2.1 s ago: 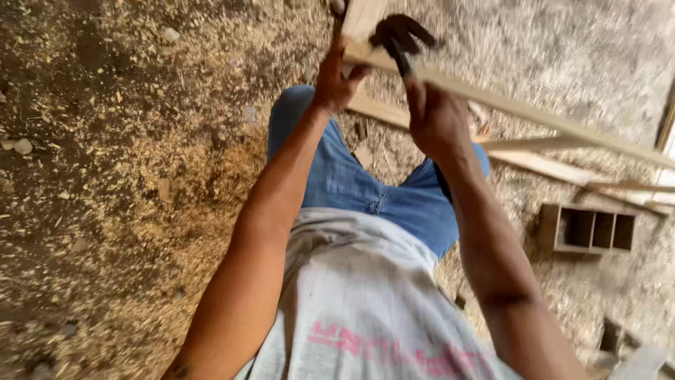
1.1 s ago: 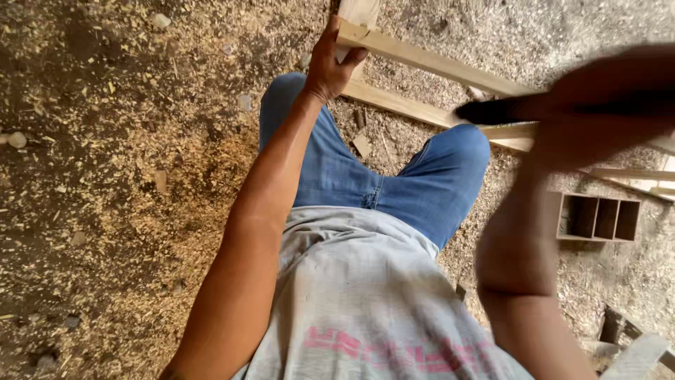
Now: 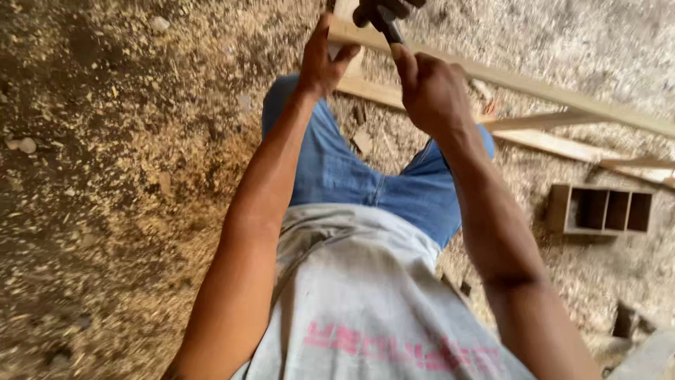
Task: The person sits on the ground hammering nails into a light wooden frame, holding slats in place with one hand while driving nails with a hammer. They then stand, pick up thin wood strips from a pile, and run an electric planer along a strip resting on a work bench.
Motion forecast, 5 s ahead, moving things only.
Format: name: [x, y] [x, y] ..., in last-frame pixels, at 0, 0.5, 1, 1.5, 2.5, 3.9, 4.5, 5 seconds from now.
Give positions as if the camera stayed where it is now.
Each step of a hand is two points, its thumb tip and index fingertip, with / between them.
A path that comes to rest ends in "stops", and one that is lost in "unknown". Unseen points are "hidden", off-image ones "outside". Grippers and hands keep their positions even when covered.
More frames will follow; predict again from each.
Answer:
black claw hammer: [394, 40] [380, 47] [484, 85] [492, 107] outside outside outside hidden
left hand: [368, 39]/[352, 7] [363, 42]/[344, 15] [413, 80]/[413, 53] [415, 78]/[400, 79] outside outside outside outside
right hand: [398, 50]/[400, 86] [378, 56]/[394, 92] [452, 84]/[467, 99] [462, 102]/[460, 118] outside outside outside outside

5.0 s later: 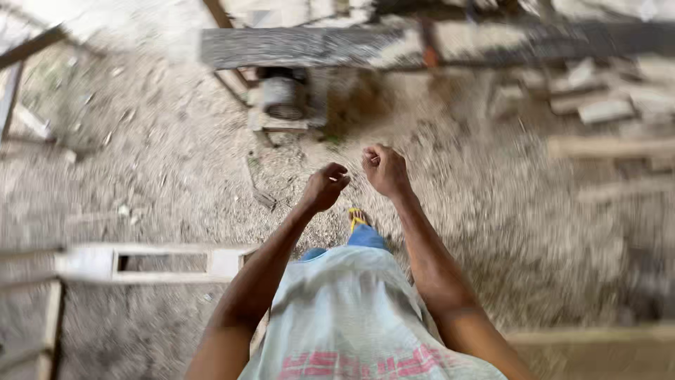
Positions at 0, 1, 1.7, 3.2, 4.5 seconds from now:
left hand: [346, 178]/[342, 170] [85, 92]/[86, 96] outside outside outside
right hand: [363, 158]/[368, 150] [84, 59]/[89, 59] outside outside outside

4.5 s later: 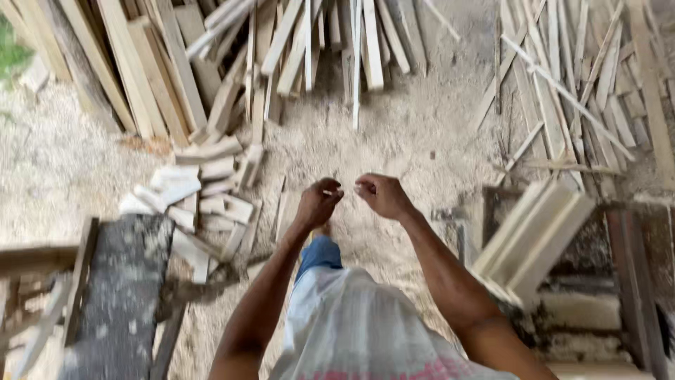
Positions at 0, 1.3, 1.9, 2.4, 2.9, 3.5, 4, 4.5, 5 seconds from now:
long thin pale wood strip: hidden outside [274, 2] outside outside [252, 90] [211, 294] outside outside
left hand: [343, 185]/[338, 178] outside [271, 3]/outside [281, 5]/outside [284, 11]/[271, 19] [224, 109]/[219, 111] [257, 225]/[245, 242] outside outside
right hand: [353, 183]/[355, 176] outside [290, 11]/[292, 13] [286, 5]/[291, 6] outside [272, 74]/[262, 73] [194, 333]/[202, 314] outside outside

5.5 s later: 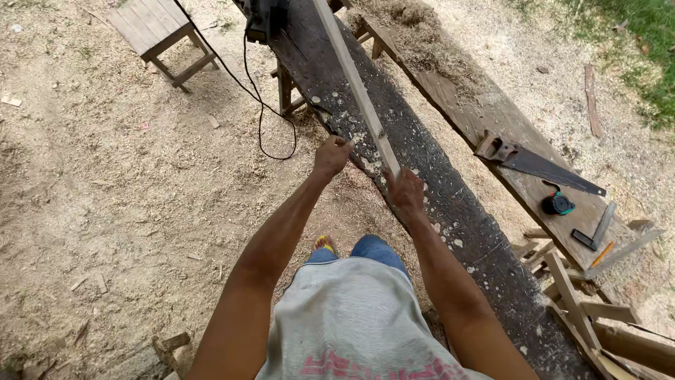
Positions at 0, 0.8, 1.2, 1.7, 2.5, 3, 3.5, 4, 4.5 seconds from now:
long thin pale wood strip: [378, 132] [348, 71] [346, 75] [362, 95] [411, 165] [429, 187] [436, 204] [410, 186] [439, 247]
dark corded electric planer: [264, 17] outside outside [319, 39] [484, 326] [541, 376] [543, 362] [540, 322] [534, 354]
left hand: [353, 144]/[346, 146] [283, 25]/[253, 9] [272, 18]/[257, 18] [324, 94]/[319, 97] [477, 278]/[465, 267] [501, 326]/[486, 302] [465, 263]/[438, 263] [439, 244]/[424, 247] [453, 253]/[426, 254]
right hand: [380, 168]/[396, 181] [344, 75]/[360, 78] [336, 63]/[349, 60] [305, 67]/[319, 80] [449, 313]/[463, 319] [485, 353]/[494, 353] [506, 340]/[504, 347] [514, 318]/[513, 329] [507, 355]/[509, 358]

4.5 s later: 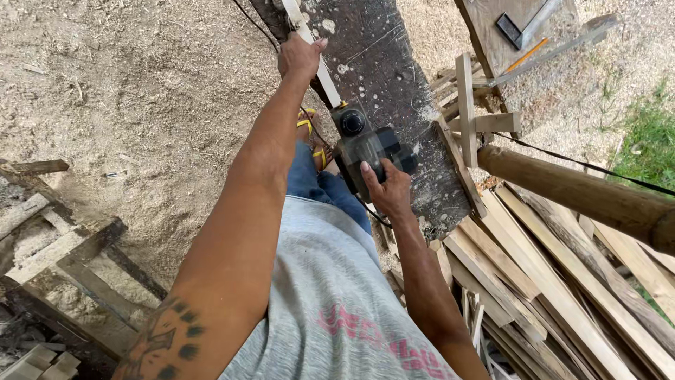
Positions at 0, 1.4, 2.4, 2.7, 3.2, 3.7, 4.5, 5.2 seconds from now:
long thin pale wood strip: [295, 16] outside outside outside outside outside [300, 5] [302, 14]
dark corded electric planer: [368, 154] [331, 84] [306, 23] outside outside outside outside outside
left hand: [330, 37]/[298, 42] [276, 10]/outside outside outside [293, 91]/[293, 94] [348, 80]/[334, 104] [353, 82]/[338, 98] [316, 19]/[315, 42]
right hand: [364, 165]/[373, 171] [326, 90]/[341, 99] [302, 32]/[319, 46] outside/[307, 15] outside outside outside outside

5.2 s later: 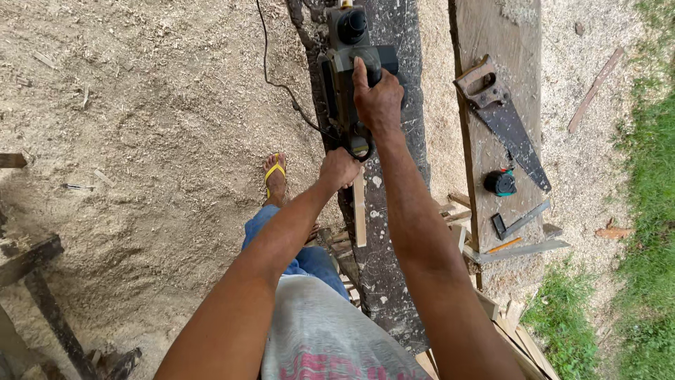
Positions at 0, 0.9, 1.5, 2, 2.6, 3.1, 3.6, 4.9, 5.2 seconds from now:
long thin pale wood strip: [356, 169] [364, 176] [367, 192] [370, 200] [363, 142] [363, 149] [356, 96] [343, 16] outside
dark corded electric planer: [356, 70] [363, 92] [364, 101] [368, 128] [360, 49] [358, 40] outside outside outside
left hand: [359, 162]/[352, 179] [377, 228]/[363, 245] [375, 191]/[363, 213] [380, 221]/[368, 238] [386, 210]/[366, 221] [368, 137]/[357, 149] [374, 146]/[354, 159] [358, 84]/[348, 97] [362, 80]/[340, 95]
right hand: [355, 62]/[362, 82] [364, 85]/[369, 107] [365, 99]/[369, 119] [368, 125]/[374, 138] [362, 37]/[366, 65] [360, 30]/[366, 58] outside outside outside

